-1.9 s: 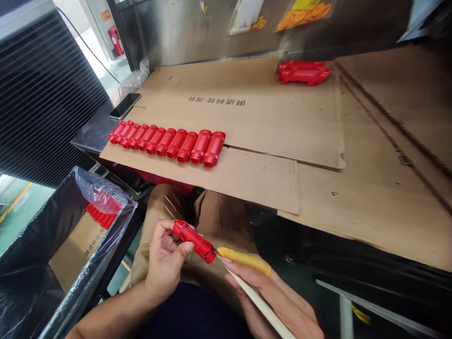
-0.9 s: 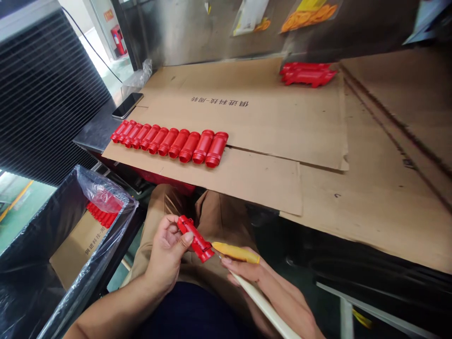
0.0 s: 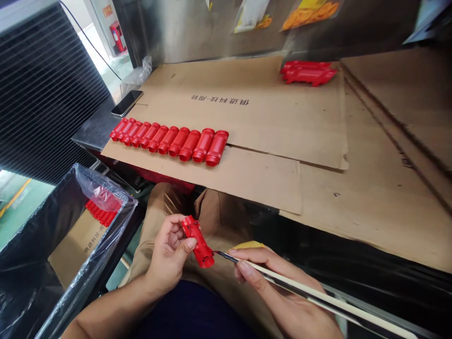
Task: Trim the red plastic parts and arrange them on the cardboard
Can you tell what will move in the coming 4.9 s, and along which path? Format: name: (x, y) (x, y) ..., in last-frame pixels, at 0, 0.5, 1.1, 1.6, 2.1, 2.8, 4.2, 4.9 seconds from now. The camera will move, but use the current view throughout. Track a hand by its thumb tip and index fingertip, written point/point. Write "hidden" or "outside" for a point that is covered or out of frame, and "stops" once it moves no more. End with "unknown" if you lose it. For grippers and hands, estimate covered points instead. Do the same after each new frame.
cream-handled utility knife: (314, 295) (311, 297) (300, 297) (293, 298) (279, 297) (296, 270) (267, 299) (265, 297)
left hand: (197, 238)/(188, 222) (197, 240)/(187, 225) (193, 236)/(184, 220) (192, 236)/(183, 220) (191, 234)/(182, 219) (190, 234)/(183, 217) (206, 255)/(198, 238) (200, 250)/(194, 237)
right hand: (238, 261)/(229, 257) (232, 261)/(225, 262) (237, 266)/(227, 261) (235, 265)/(227, 262) (234, 269)/(224, 263) (244, 251)/(234, 247) (231, 278)/(223, 262) (234, 275)/(223, 262)

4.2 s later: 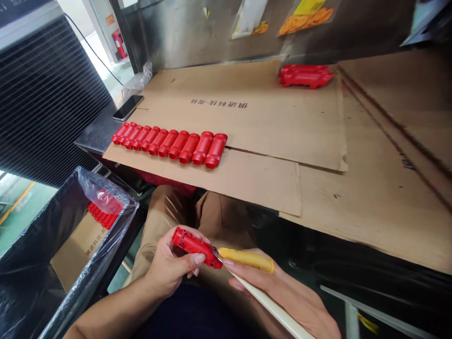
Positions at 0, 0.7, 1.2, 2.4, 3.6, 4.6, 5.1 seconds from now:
red plastic tube part: (197, 248) (193, 246) (194, 242) (195, 241) (210, 262) (210, 261) (213, 272)
cream-handled utility knife: (267, 301) (266, 300) hidden hidden (274, 298) (263, 299) (296, 298)
left hand: (206, 257)/(199, 240) (200, 252)/(194, 239) (198, 244)/(184, 219) (195, 247)/(185, 217) (205, 256)/(199, 234) (210, 261)/(200, 239) (213, 267)/(210, 240)

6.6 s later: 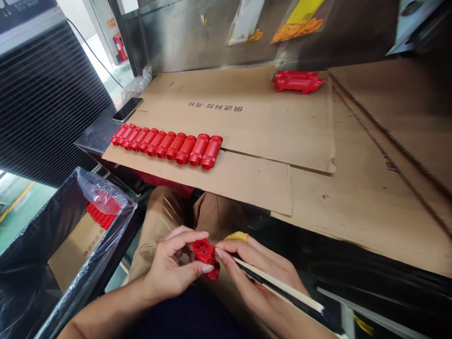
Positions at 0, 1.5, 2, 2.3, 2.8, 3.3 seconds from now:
red plastic tube part: (206, 257) hidden (227, 158) stops
red plastic tube part: (299, 84) (299, 84) (317, 85) (270, 228) (211, 248) (213, 246)
cream-handled utility knife: (282, 289) hidden hidden hidden (287, 270) (304, 299)
left hand: (213, 271)/(208, 235) (271, 136)/(251, 127) (324, 72)/(319, 75) (286, 232)/(276, 218) (203, 235)/(189, 244) (205, 250)/(196, 236)

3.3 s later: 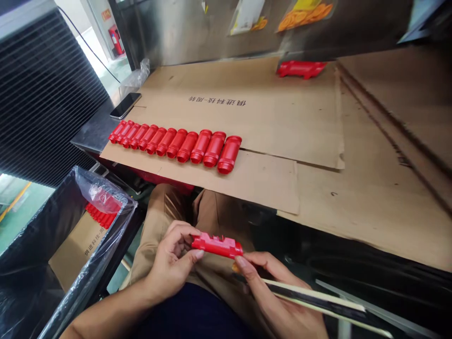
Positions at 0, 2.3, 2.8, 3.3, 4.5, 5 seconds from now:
red plastic tube part: (217, 246) (205, 251) (207, 251) (202, 239) (199, 244) (198, 244)
cream-handled utility knife: (314, 301) hidden (242, 318) (274, 301) (267, 309) (255, 314)
left hand: (209, 251)/(199, 236) (206, 238)/(216, 233) (207, 238)/(217, 236) (198, 230)/(190, 219) (197, 245)/(185, 235) (199, 240)/(185, 232)

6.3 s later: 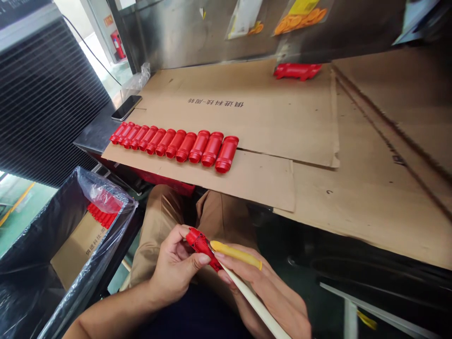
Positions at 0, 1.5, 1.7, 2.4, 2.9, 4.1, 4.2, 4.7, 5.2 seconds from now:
red plastic tube part: (206, 250) (206, 251) (209, 255) (200, 250) (194, 244) (196, 250) (195, 251) (195, 249) (194, 246)
cream-handled utility knife: (256, 303) (254, 304) (266, 300) (298, 280) (265, 303) (263, 301) (258, 303) (255, 303) hidden
left hand: (212, 258)/(201, 250) (212, 260)/(202, 250) (209, 257)/(198, 245) (203, 266)/(204, 236) (201, 249)/(192, 236) (211, 266)/(190, 242) (212, 267)/(192, 244) (210, 266)/(190, 243) (203, 255)/(192, 241)
right hand: (227, 270)/(214, 257) (226, 270)/(214, 260) (236, 267)/(225, 259) (226, 253)/(226, 268) (236, 282)/(220, 263) (236, 276)/(225, 255) (232, 276)/(224, 257) (233, 278)/(226, 258) unknown

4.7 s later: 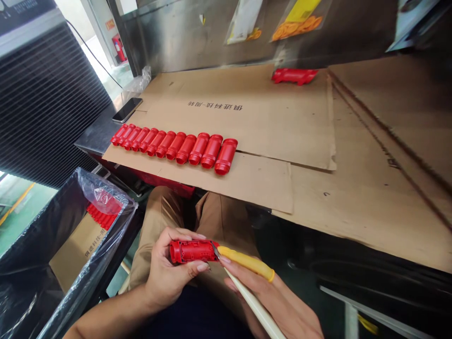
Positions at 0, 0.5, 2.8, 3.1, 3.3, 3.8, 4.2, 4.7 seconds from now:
red plastic tube part: (194, 250) (194, 247) (243, 157) stops
red plastic tube part: (295, 76) (295, 76) (378, 98) (232, 234) (214, 237) (214, 243) (207, 248) (194, 236)
cream-handled utility knife: (254, 304) hidden hidden (329, 267) (299, 268) (307, 304) (284, 314) (262, 310)
left hand: (209, 267)/(190, 244) (203, 256)/(192, 243) (339, 114)/(328, 119) (222, 236)/(211, 231) (205, 231)/(193, 234) (198, 235)/(191, 238) (192, 224)/(190, 234) (192, 228)/(187, 218)

